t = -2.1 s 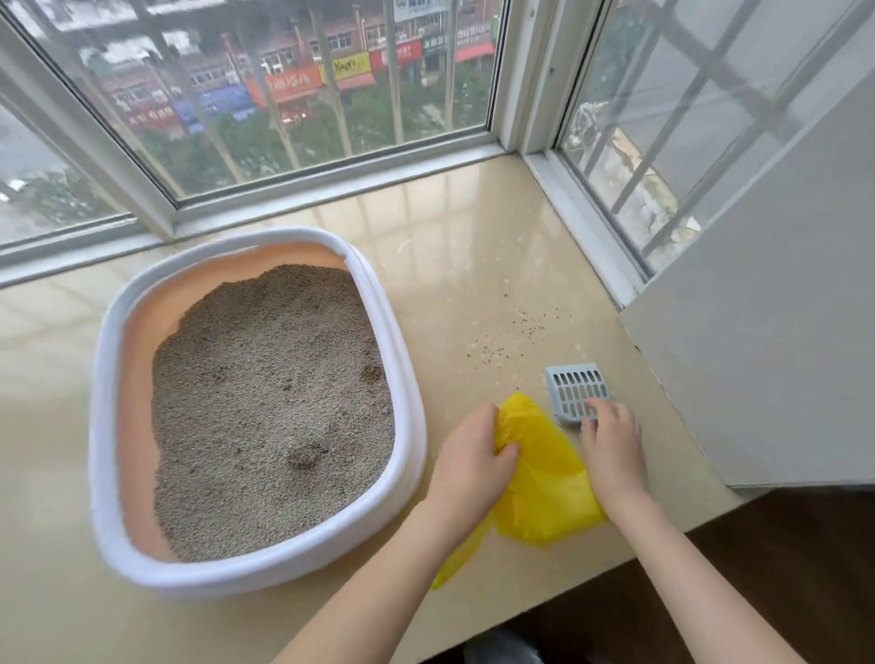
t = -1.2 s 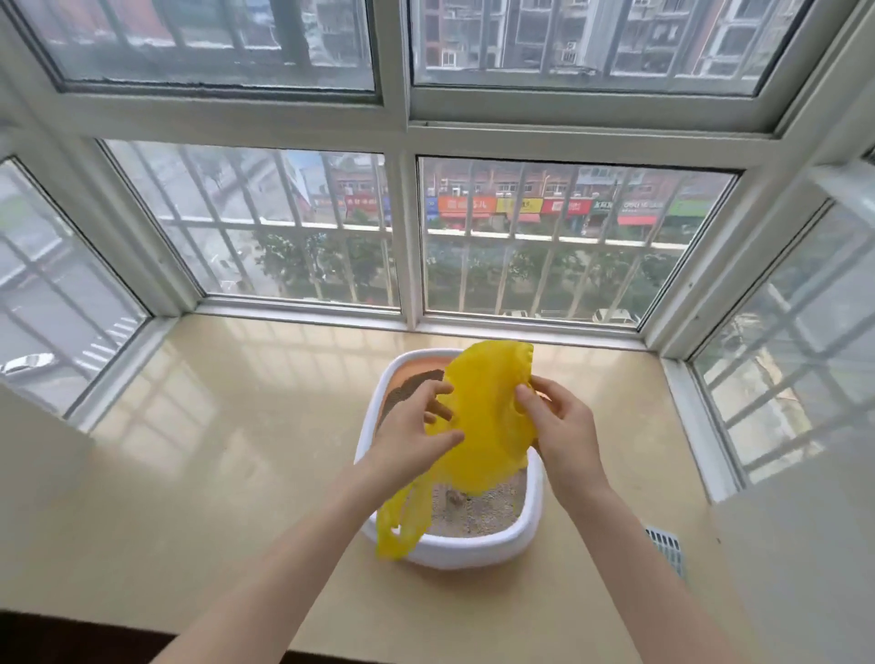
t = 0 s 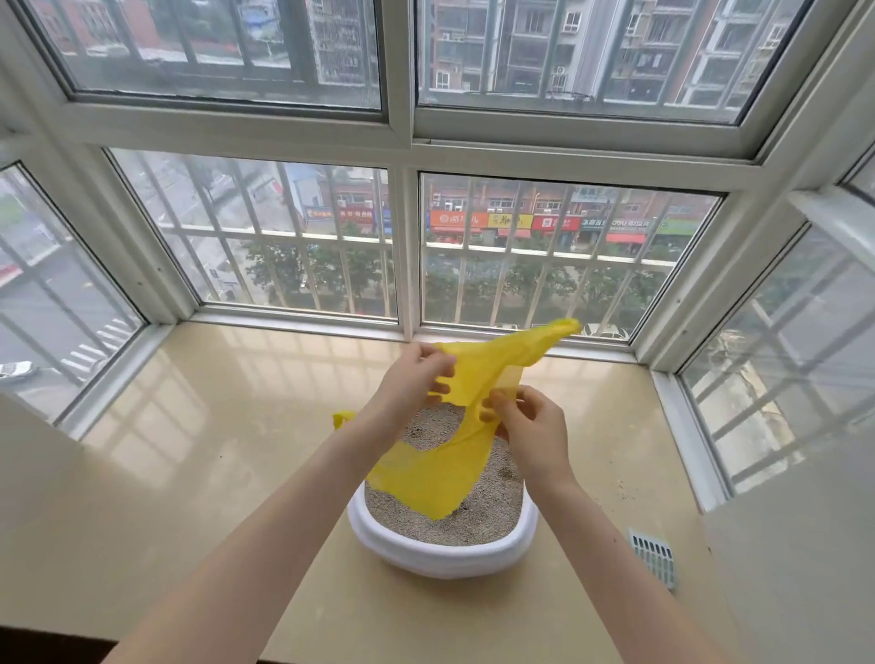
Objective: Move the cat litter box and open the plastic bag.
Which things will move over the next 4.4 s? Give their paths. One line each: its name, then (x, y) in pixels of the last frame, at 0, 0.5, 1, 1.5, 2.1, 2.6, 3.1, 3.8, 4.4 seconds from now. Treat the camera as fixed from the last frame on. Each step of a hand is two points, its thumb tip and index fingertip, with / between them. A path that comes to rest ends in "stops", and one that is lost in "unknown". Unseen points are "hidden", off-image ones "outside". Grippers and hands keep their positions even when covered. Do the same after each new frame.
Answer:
yellow plastic bag: (462, 424) (448, 412) (456, 444) (440, 506) (448, 468) (447, 458) (446, 461) (451, 486) (463, 488)
left hand: (454, 357)/(448, 361) (394, 392)/(408, 389) (388, 379)/(378, 363) (425, 405)/(443, 403) (367, 412)/(374, 400) (350, 435)/(355, 434) (369, 446)/(369, 436) (384, 420)/(398, 418) (453, 459)/(441, 440)
right hand: (495, 394)/(487, 400) (516, 405)/(504, 402) (526, 408)/(518, 414) (504, 441)/(496, 427) (489, 450)/(483, 445) (517, 442)/(509, 452) (527, 440)/(515, 442) (493, 477)/(506, 455) (481, 440)/(473, 454)

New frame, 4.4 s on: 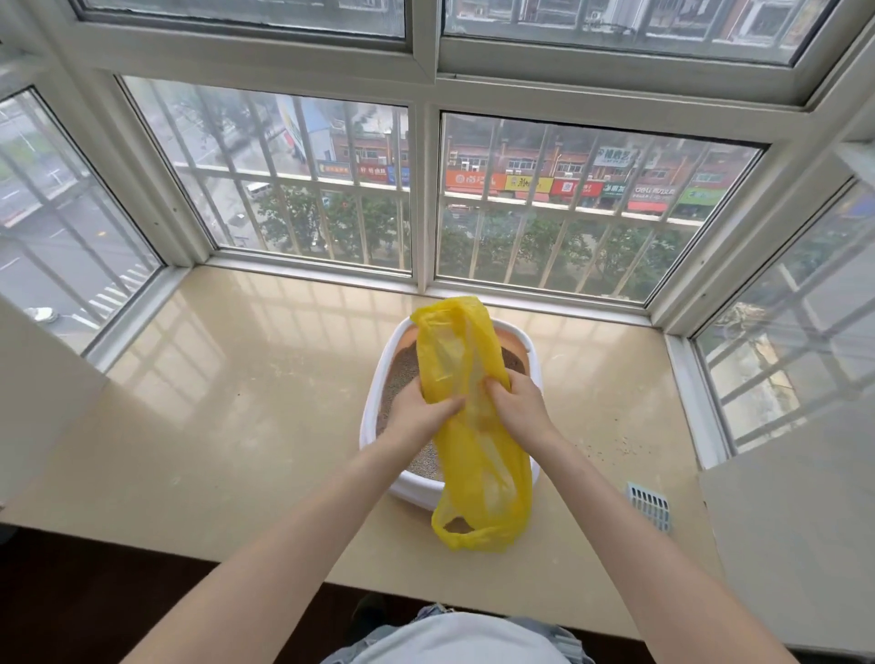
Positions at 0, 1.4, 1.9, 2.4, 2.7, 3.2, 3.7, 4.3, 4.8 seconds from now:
yellow plastic bag: (473, 424) (435, 563) (439, 560) (437, 556) (441, 556) (442, 556) (439, 547) (435, 555) (441, 559)
left hand: (466, 395)/(454, 379) (384, 521)/(382, 513) (408, 544)/(418, 538) (424, 556)/(424, 528) (404, 565)/(408, 508) (400, 552)/(407, 511) (414, 546)/(410, 548) (415, 544)/(403, 551) (400, 561)/(407, 522)
right hand: (493, 381)/(484, 394) (492, 536)/(489, 536) (480, 529)/(494, 520) (434, 562)/(445, 529) (457, 577)/(482, 517) (467, 568)/(482, 523) (442, 566)/(443, 554) (442, 536)/(448, 563) (458, 572)/(461, 519)

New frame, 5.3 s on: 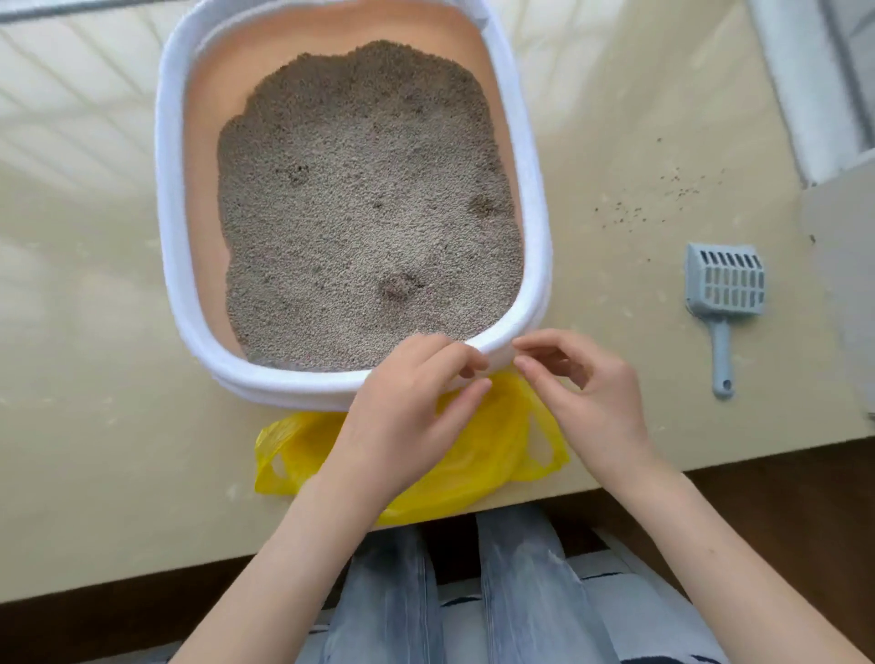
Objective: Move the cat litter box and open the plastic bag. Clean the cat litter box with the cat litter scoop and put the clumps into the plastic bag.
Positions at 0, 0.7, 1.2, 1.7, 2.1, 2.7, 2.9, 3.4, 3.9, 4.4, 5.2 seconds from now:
yellow plastic bag: (458, 459) (458, 459) (458, 459) (458, 459) (458, 459) (458, 459) (458, 459) (458, 459) (458, 459) (458, 459) (398, 439)
blue-gray slotted litter scoop: (725, 293) (715, 296) (727, 147) (462, 223) (400, 278) (355, 231) (360, 241) (367, 243) (366, 241) (367, 275) (404, 483)
left hand: (486, 379)/(477, 370) (591, 266)/(604, 245) (509, 264)/(508, 241) (306, 330)/(286, 324) (303, 387)/(263, 372) (302, 381)/(268, 375) (304, 383)/(269, 375) (304, 383)/(272, 375) (303, 381)/(267, 377) (238, 409)/(196, 383) (316, 462)/(284, 469)
right hand: (517, 363)/(513, 347) (715, 337)/(737, 336) (747, 214)/(728, 232) (464, 177)/(493, 175) (388, 255)/(424, 263) (366, 223)/(381, 251) (388, 231)/(404, 259) (397, 243)/(408, 273) (397, 243)/(414, 277) (406, 297)/(428, 344) (448, 499)/(451, 507)

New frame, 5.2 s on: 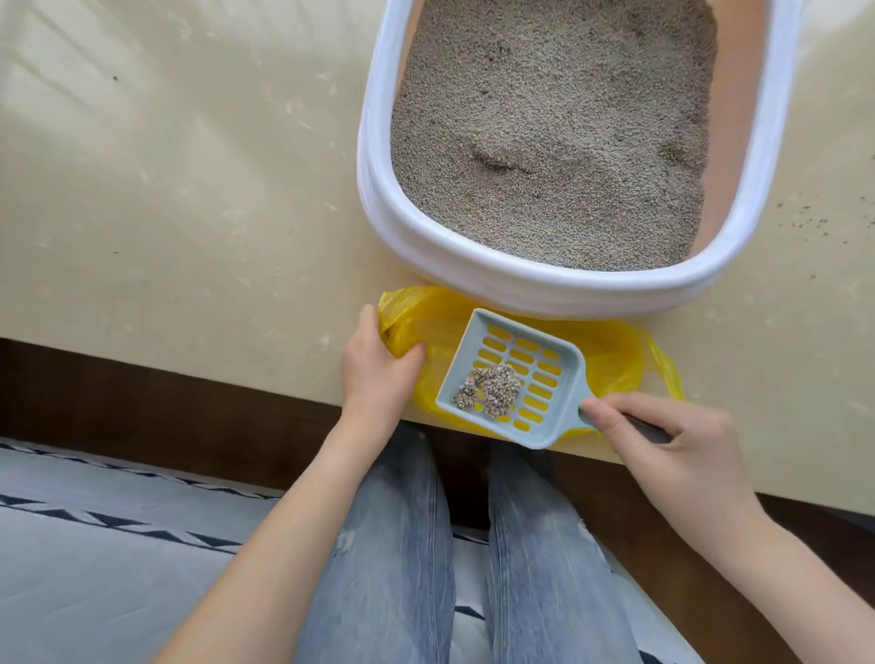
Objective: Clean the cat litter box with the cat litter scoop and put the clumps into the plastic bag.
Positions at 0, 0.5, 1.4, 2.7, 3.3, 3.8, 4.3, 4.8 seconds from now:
yellow plastic bag: (492, 356) (496, 371) (482, 366) (510, 365) stops
blue-gray slotted litter scoop: (522, 385) (524, 372) (544, 363) (575, 353) (596, 134) (483, 139) (524, 114) (583, 115)
left hand: (419, 342)/(392, 336) (441, 342)/(423, 327) (416, 342)/(395, 353) (441, 292)/(390, 235) (477, 187)/(429, 211) (475, 192)/(425, 213) (481, 240)/(433, 239) (479, 253)/(448, 240)
right hand: (592, 405)/(588, 415) (560, 357)/(585, 394) (590, 364)/(607, 374) (637, 351)/(639, 372) (640, 109)/(671, 144) (496, 127)/(507, 163) (576, 117)/(576, 156) (627, 137)/(626, 171)

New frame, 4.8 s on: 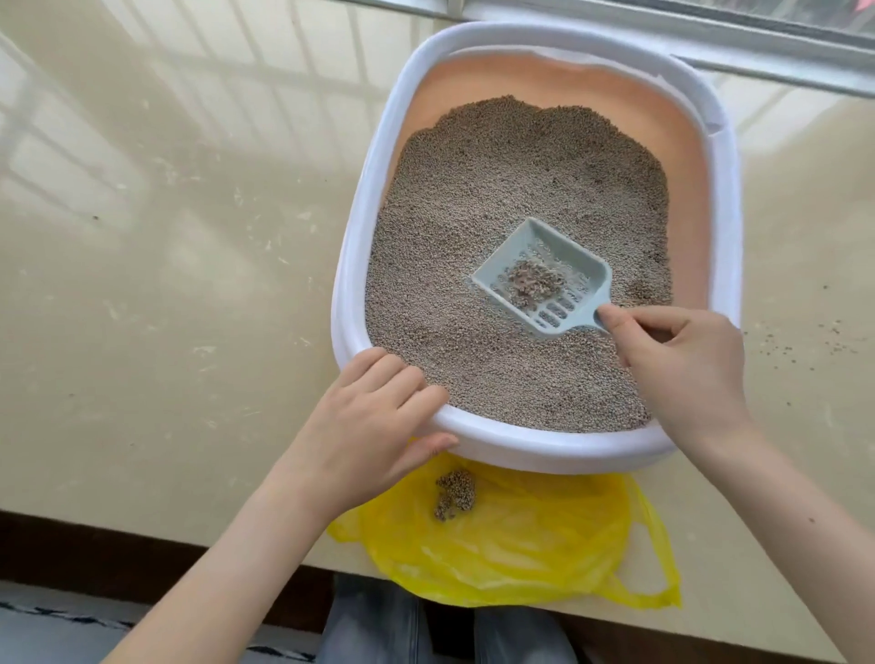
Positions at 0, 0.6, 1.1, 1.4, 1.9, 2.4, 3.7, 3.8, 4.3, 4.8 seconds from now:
blue-gray slotted litter scoop: (552, 285) (542, 325) (541, 346) (535, 468) (507, 555) (542, 553) (599, 552) (606, 572) (674, 347) (652, 315)
left hand: (456, 420)/(424, 396) (454, 418)/(425, 397) (455, 432)/(436, 391) (391, 461)/(371, 419) (406, 478)/(392, 428) (397, 479)/(388, 428) (403, 482)/(373, 437) (411, 478)/(373, 447) (527, 407)/(482, 392) (518, 452)/(457, 431)
right hand: (597, 309)/(598, 338) (597, 342)/(600, 375) (608, 376)/(603, 404) (608, 509)/(609, 538) (555, 568)/(572, 619) (586, 535)/(616, 584) (646, 533)/(709, 601) (660, 553)/(742, 632) (742, 385)/(727, 406) (690, 326)/(707, 321)

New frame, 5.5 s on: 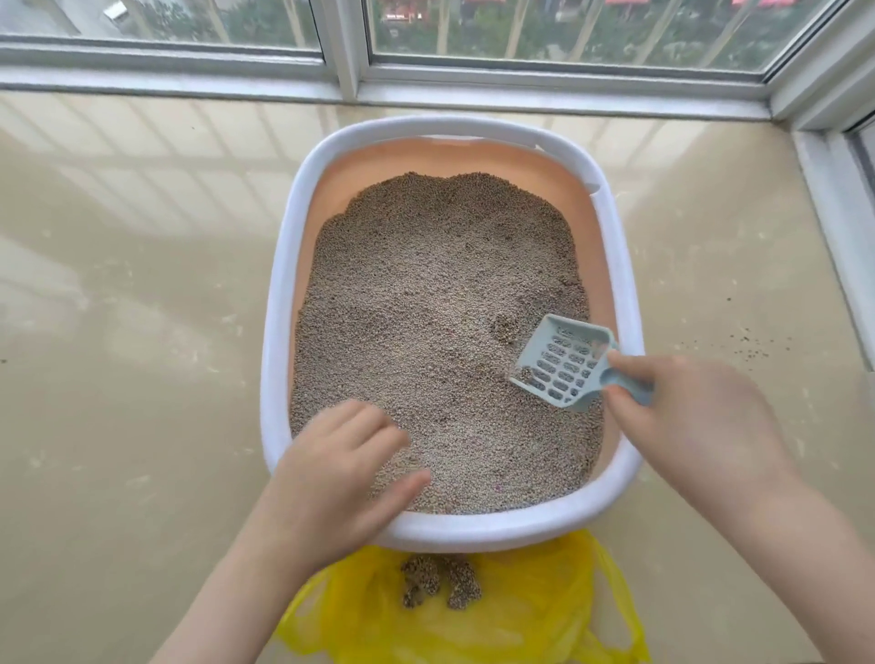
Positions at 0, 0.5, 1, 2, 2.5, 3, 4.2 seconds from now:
blue-gray slotted litter scoop: (573, 366) (509, 333) (463, 310) (487, 343) (484, 361) (496, 407) (467, 645)
left hand: (428, 466)/(400, 449) (351, 404)/(341, 426) (346, 405)/(339, 430) (387, 525)/(358, 498) (387, 524)/(358, 495) (383, 525)/(361, 488) outside/(421, 648)
right hand: (614, 378)/(595, 348) (528, 332)/(524, 316) (471, 313)/(467, 344) (509, 396)/(541, 436) (518, 410)/(556, 451) (539, 468)/(581, 512) outside

